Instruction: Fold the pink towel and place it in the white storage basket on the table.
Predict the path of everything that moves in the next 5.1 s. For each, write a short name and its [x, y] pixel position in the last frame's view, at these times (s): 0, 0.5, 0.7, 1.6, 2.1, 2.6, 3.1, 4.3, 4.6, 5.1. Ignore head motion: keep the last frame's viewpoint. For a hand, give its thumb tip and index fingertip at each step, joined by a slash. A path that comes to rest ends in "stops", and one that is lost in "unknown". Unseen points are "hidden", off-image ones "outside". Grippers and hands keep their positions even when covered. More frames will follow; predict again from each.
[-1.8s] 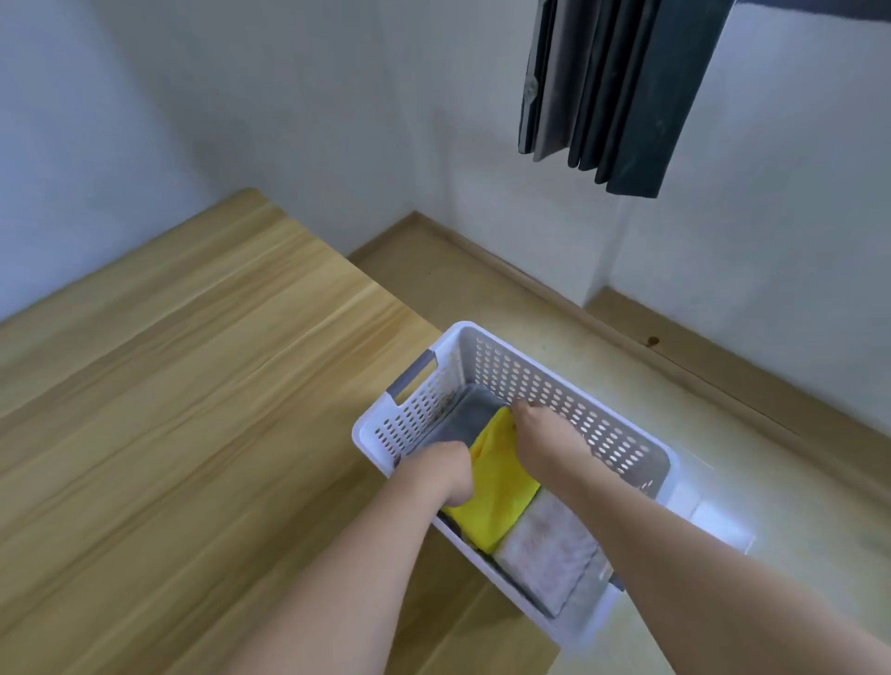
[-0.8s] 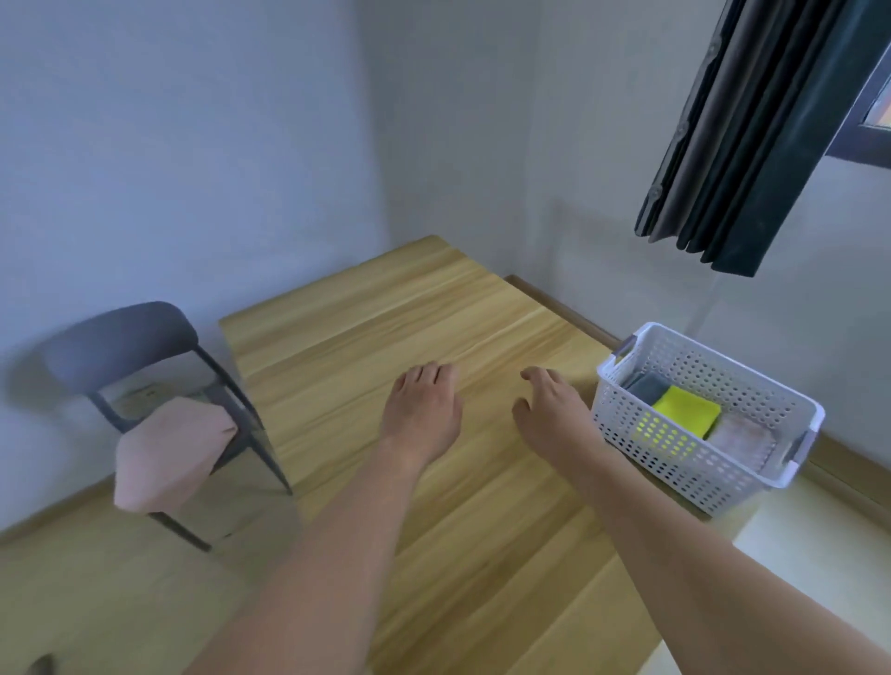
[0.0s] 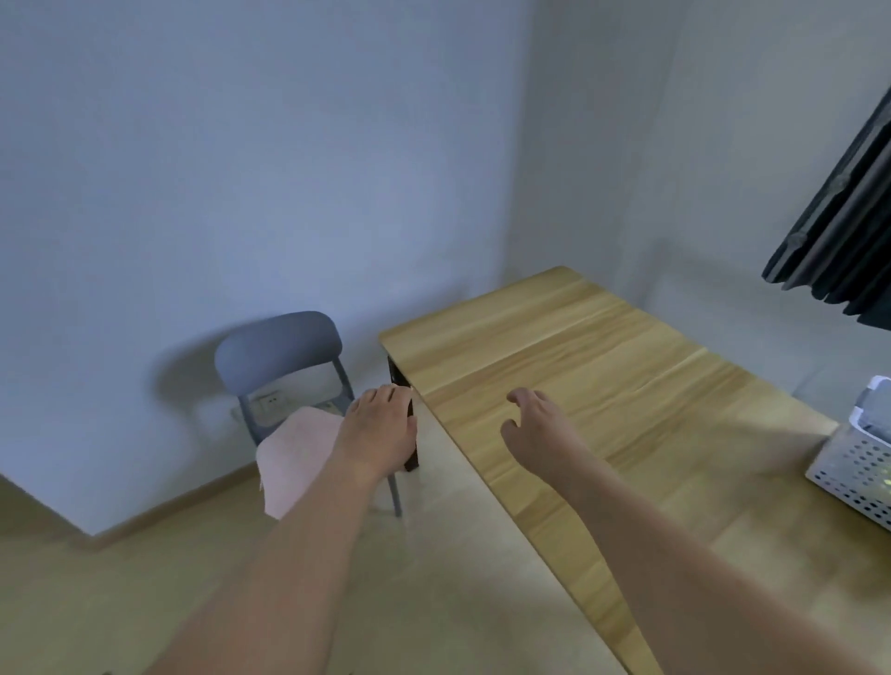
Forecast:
pink towel: [297, 459] [297, 459] [297, 459] [310, 461] [261, 461] [260, 444] [286, 459] [289, 460] [276, 459] [254, 490]
left hand: [410, 411]/[410, 394] [225, 375]/[238, 367] [233, 354]/[243, 352] [304, 410]/[311, 406] [266, 392]/[267, 395] [264, 364]/[270, 365] [255, 457]/[257, 459] [273, 465]/[284, 463] [261, 440]/[266, 438] [244, 450]/[248, 455]
right hand: [510, 416]/[511, 391] [302, 388]/[314, 374] [304, 370]/[317, 358] [357, 435]/[364, 430] [336, 437]/[337, 442] [346, 413]/[339, 404] [329, 493]/[330, 481] [337, 494]/[338, 484] [329, 465]/[328, 463] [330, 489]/[334, 471]

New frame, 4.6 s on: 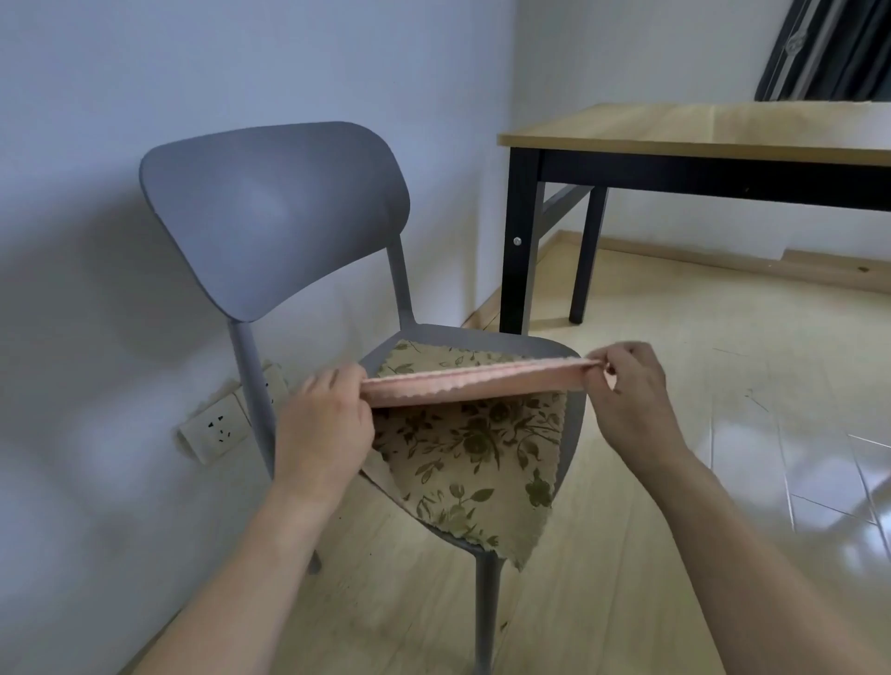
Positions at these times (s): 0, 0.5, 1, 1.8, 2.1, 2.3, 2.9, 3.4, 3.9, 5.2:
pink towel: [477, 381] [477, 479] [487, 491] [453, 428] [478, 437] [468, 457] [469, 498] [426, 494] [414, 499] [455, 446]
left hand: [359, 391]/[366, 386] [335, 421]/[361, 424] [349, 463]/[369, 471] [280, 383]/[282, 403] [274, 390]/[293, 389] [287, 391]/[306, 376] [315, 486]/[298, 492] [334, 361]/[321, 418] [393, 408]/[389, 388] [367, 413]/[375, 417]
right hand: [593, 356]/[580, 359] [649, 395]/[619, 359] [622, 413]/[588, 412] [635, 354]/[616, 344] [635, 339]/[628, 353] [641, 323]/[623, 340] [652, 347]/[629, 367] [563, 361]/[557, 351] [467, 457]/[416, 428] [506, 383]/[513, 388]

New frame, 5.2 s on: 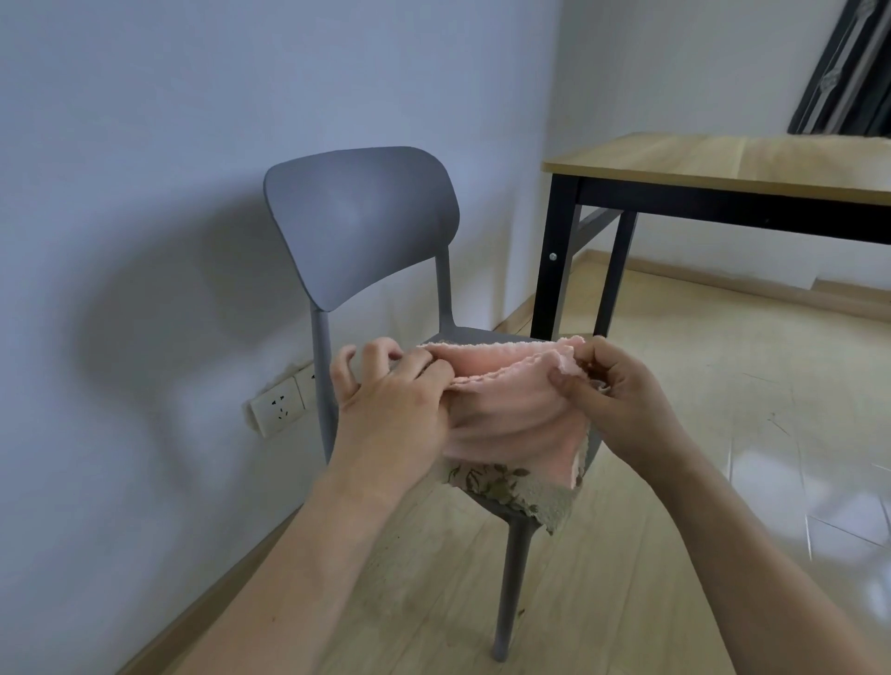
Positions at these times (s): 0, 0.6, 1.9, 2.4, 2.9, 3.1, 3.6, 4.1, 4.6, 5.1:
pink towel: [510, 412] [545, 403] [502, 461] [537, 445] [530, 445] [537, 397] [523, 313] outside outside outside
left hand: [437, 384]/[442, 389] [507, 414]/[501, 392] [460, 438]/[441, 436] [527, 484]/[539, 465] [524, 457]/[492, 450] [525, 435]/[505, 412] [476, 328]/[456, 325] [590, 40]/[630, 25] outside outside
right hand: [551, 366]/[557, 371] [607, 342]/[589, 348] [546, 443]/[548, 421] [556, 437]/[542, 440] [542, 400]/[529, 410] [573, 361]/[549, 355] [556, 330]/[565, 324] [713, 80]/[696, 57] outside outside

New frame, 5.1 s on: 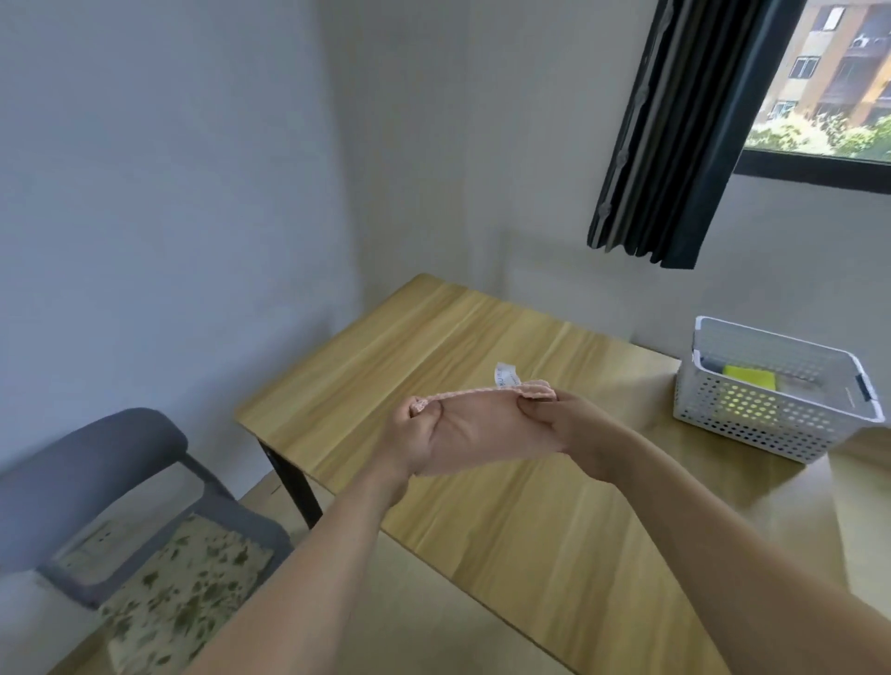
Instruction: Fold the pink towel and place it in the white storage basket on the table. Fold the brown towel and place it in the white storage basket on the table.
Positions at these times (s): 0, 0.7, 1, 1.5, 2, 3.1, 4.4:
pink towel: [484, 429] [878, 430] outside [767, 348] [785, 335] [829, 416] hidden
left hand: [436, 402]/[438, 419] [750, 420]/[748, 420] [808, 340]/[816, 337] [717, 367]/[709, 366] [735, 361]/[724, 361] [405, 505]/[387, 475] [96, 514]/[112, 501]
right hand: [518, 401]/[507, 400] [790, 386]/[795, 392] [831, 305]/[809, 312] [720, 341]/[706, 340] [749, 335]/[736, 333] [511, 482]/[494, 436] [168, 528]/[179, 519]

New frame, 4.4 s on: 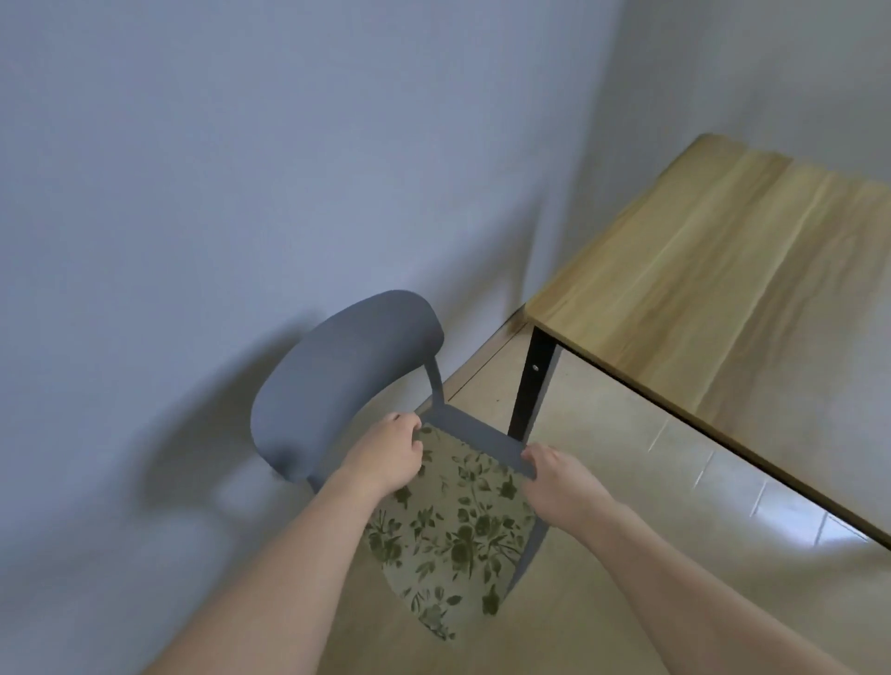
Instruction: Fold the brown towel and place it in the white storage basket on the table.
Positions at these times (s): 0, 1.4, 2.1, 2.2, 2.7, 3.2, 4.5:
brown floral towel: [448, 526] [445, 550] [468, 518] [468, 518] [467, 523] [456, 561] [445, 522]
left hand: [418, 433]/[421, 416] [398, 464]/[410, 462] [405, 541]/[413, 523] [407, 536]/[414, 521] [400, 530]/[408, 528] [392, 574]/[418, 556] [423, 493]/[416, 508]
right hand: [532, 473]/[525, 457] [534, 517]/[525, 521] [512, 579]/[517, 566] [512, 579]/[519, 561] [531, 573]/[524, 570] [478, 603]/[465, 582] [481, 513]/[487, 517]

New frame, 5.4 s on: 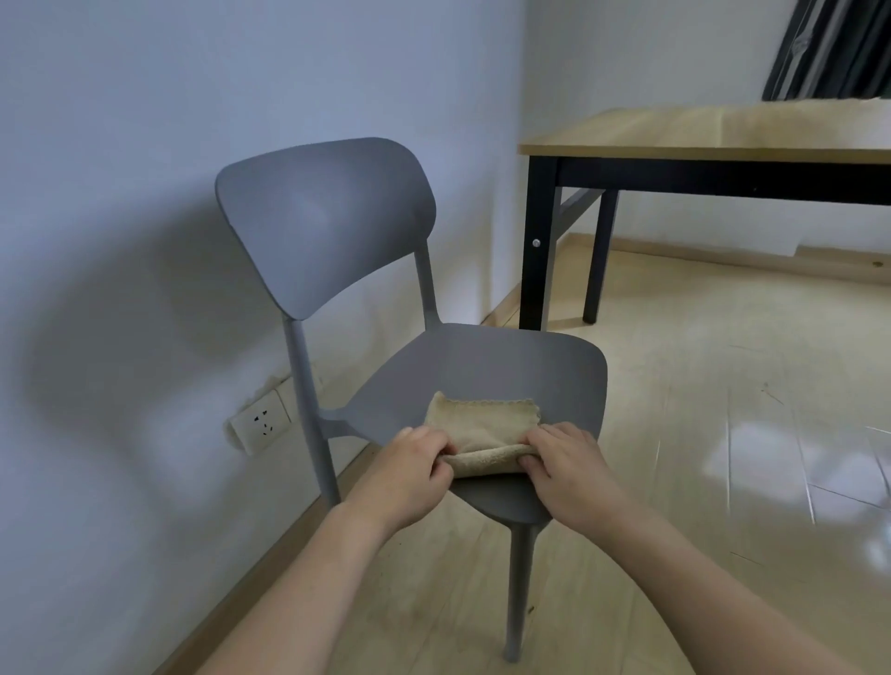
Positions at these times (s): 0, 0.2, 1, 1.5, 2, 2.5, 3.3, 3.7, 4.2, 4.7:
brown floral towel: [483, 437] [492, 440] [496, 426] [510, 439] [528, 393] outside outside outside outside outside
left hand: [444, 453]/[459, 451] [454, 461]/[458, 459] [446, 407]/[461, 402] [464, 426]/[478, 424] [507, 367]/[499, 386] outside/[656, 23] outside outside outside outside
right hand: [522, 449]/[519, 456] [532, 442]/[529, 457] [530, 387]/[547, 406] [540, 400]/[549, 396] [556, 350]/[554, 365] outside/[755, 1] outside outside outside outside

